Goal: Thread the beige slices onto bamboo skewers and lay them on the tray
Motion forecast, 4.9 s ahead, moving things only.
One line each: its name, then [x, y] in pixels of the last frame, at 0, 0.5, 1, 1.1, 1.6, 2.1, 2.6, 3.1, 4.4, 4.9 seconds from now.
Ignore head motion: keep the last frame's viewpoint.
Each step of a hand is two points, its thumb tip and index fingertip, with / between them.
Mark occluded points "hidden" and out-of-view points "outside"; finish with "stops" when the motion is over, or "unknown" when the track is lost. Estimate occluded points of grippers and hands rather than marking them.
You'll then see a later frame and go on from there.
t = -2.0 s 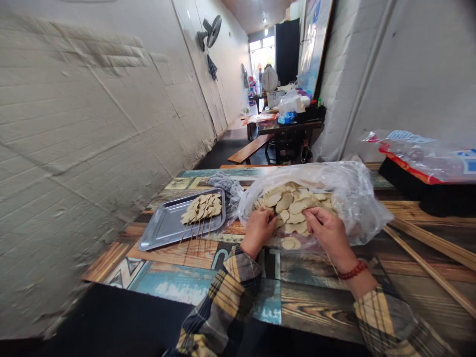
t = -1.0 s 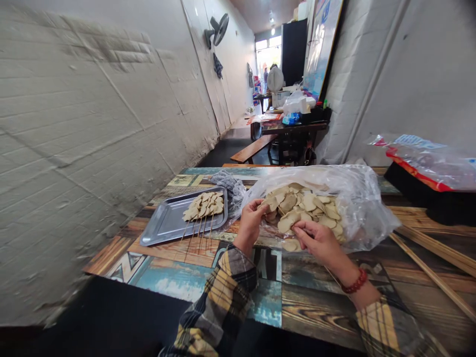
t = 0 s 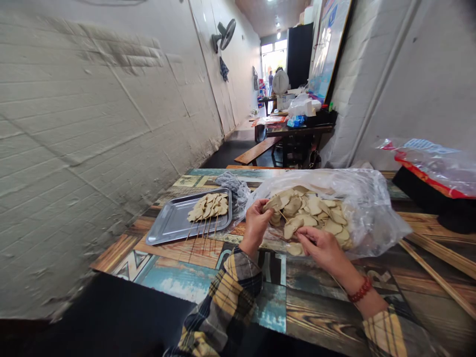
beige slice: [273, 204] [276, 207] [280, 209] [279, 209] [276, 212] [274, 212] [273, 213] [274, 213] [278, 212] [282, 214]
left hand: [275, 210]/[272, 204] [274, 214]/[276, 206] [283, 216]/[280, 207] [283, 215]/[279, 207] [277, 207]/[272, 210] [275, 207]/[270, 209] [276, 210]/[272, 210] [274, 209]/[271, 209] [280, 211]/[275, 212] [284, 210]/[281, 210]

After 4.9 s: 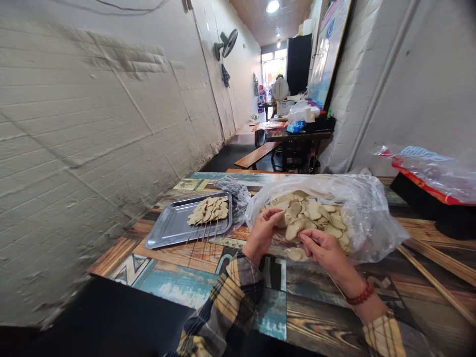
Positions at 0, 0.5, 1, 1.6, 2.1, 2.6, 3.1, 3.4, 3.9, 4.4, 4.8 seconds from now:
bamboo skewer with beige slices: [299, 235] [295, 238] [296, 237] [296, 236] [297, 236] [298, 236] [323, 222] [332, 217] [325, 220] [319, 225] [300, 240]
beige slice: [283, 218] [283, 223] [284, 223] [285, 222] [287, 221] [290, 220] [313, 203] [324, 198] [319, 201] [306, 207] [284, 227]
beige slice: hidden hidden hidden hidden hidden hidden hidden hidden [294, 211] [282, 212] [275, 209]
left hand: [286, 214]/[282, 214] [286, 216]/[283, 215] [286, 215]/[282, 222] [283, 212]/[282, 218] [289, 216]/[286, 223] [291, 218]/[288, 226] [286, 211]/[287, 215] [290, 222]/[292, 224] [304, 229]/[305, 235] [281, 209]/[280, 211] [274, 209]/[269, 209]
right hand: [299, 234]/[297, 243] [295, 238]/[294, 244] [296, 237]/[293, 244] [295, 236]/[294, 245] [295, 236]/[296, 246] [296, 236]/[298, 247] [322, 220]/[318, 227] [333, 215]/[328, 222] [325, 217]/[321, 225] [318, 223]/[316, 233] [300, 241]/[300, 251]

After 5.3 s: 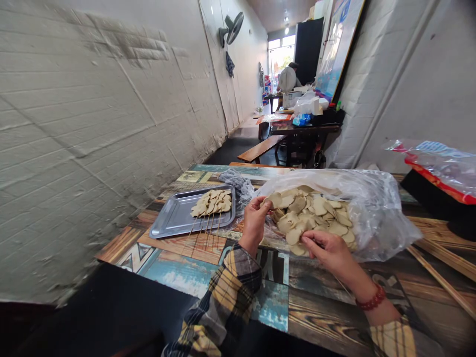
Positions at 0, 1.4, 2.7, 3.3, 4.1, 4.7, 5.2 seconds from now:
left hand: [274, 202]/[269, 201] [277, 203]/[273, 206] [279, 206]/[276, 209] [278, 204]/[277, 207] [279, 205]/[277, 210] [277, 206]/[278, 207] [280, 208]/[281, 212]

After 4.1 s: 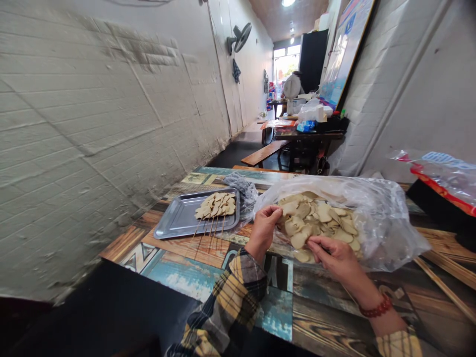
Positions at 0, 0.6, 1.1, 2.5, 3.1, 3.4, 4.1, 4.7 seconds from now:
beige slice: [288, 209] [289, 209] [290, 210] [288, 221] [287, 221] [293, 220] [297, 221] [291, 216]
left hand: [285, 210]/[282, 215] [283, 210]/[283, 212] [286, 213]/[286, 217] [291, 215]/[279, 215] [290, 215]/[279, 216] [300, 218]/[287, 217] [297, 219]/[294, 217] [279, 201]/[288, 207]
right hand: [308, 243]/[304, 250] [309, 243]/[305, 249] [308, 241]/[305, 249] [307, 245]/[300, 246] [305, 245]/[300, 248] [311, 225]/[308, 225] [319, 224]/[314, 222] [318, 255]/[311, 254]

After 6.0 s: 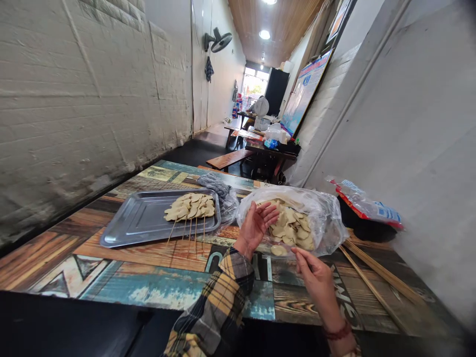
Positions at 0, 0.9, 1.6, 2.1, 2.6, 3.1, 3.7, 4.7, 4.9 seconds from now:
bamboo skewer with beige slices: [288, 244] [277, 246] [278, 246] [282, 242] [287, 240] [289, 238] [287, 237] [285, 241] [288, 238]
beige slice: [277, 218] [272, 213] [275, 215] [278, 215] [286, 219] [287, 218] [285, 219] stops
left hand: [255, 199]/[270, 204] [274, 211]/[275, 213] [278, 213]/[279, 215] [279, 212]/[281, 214] [289, 226]/[284, 217] [286, 221]/[283, 220] [293, 226]/[288, 224] [282, 215]/[276, 218] [282, 216]/[278, 219]
right hand: [296, 253]/[290, 250] [283, 258]/[276, 256] [283, 255]/[275, 254] [286, 252]/[277, 252] [289, 246]/[281, 248] [290, 241]/[284, 246] stops

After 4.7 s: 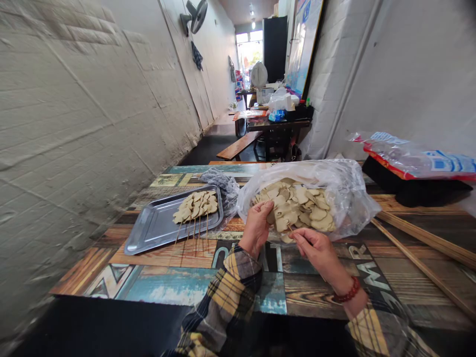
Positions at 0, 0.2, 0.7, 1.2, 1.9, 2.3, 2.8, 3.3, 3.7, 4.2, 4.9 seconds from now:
bamboo skewer with beige slices: [289, 229] [292, 226] [308, 213] [321, 202] [319, 203] [316, 203] [312, 206] [297, 221] [298, 231] stops
beige slice: [280, 205] [281, 203] [298, 189] [312, 177] [308, 179] [306, 179] [299, 182] [278, 204] [277, 216] stops
round beige slice: [288, 237] [288, 237] [288, 237] [288, 237] [288, 227] [282, 212] [270, 201] [265, 201] stops
left hand: [276, 202]/[275, 206] [278, 203]/[278, 206] [277, 201]/[277, 206] [281, 224]/[284, 225] [290, 228]/[285, 227] [287, 214]/[280, 212] [274, 206]/[271, 207] [271, 205]/[264, 200] [266, 204]/[260, 197] [266, 201]/[259, 198] [269, 202]/[264, 201]
right hand: [292, 233]/[289, 241] [294, 231]/[290, 238] [311, 221]/[305, 221] [324, 203]/[318, 206] [321, 205]/[314, 208] [320, 208]/[313, 211] [316, 210]/[310, 214] [301, 226]/[296, 230] [302, 235]/[298, 239] stops

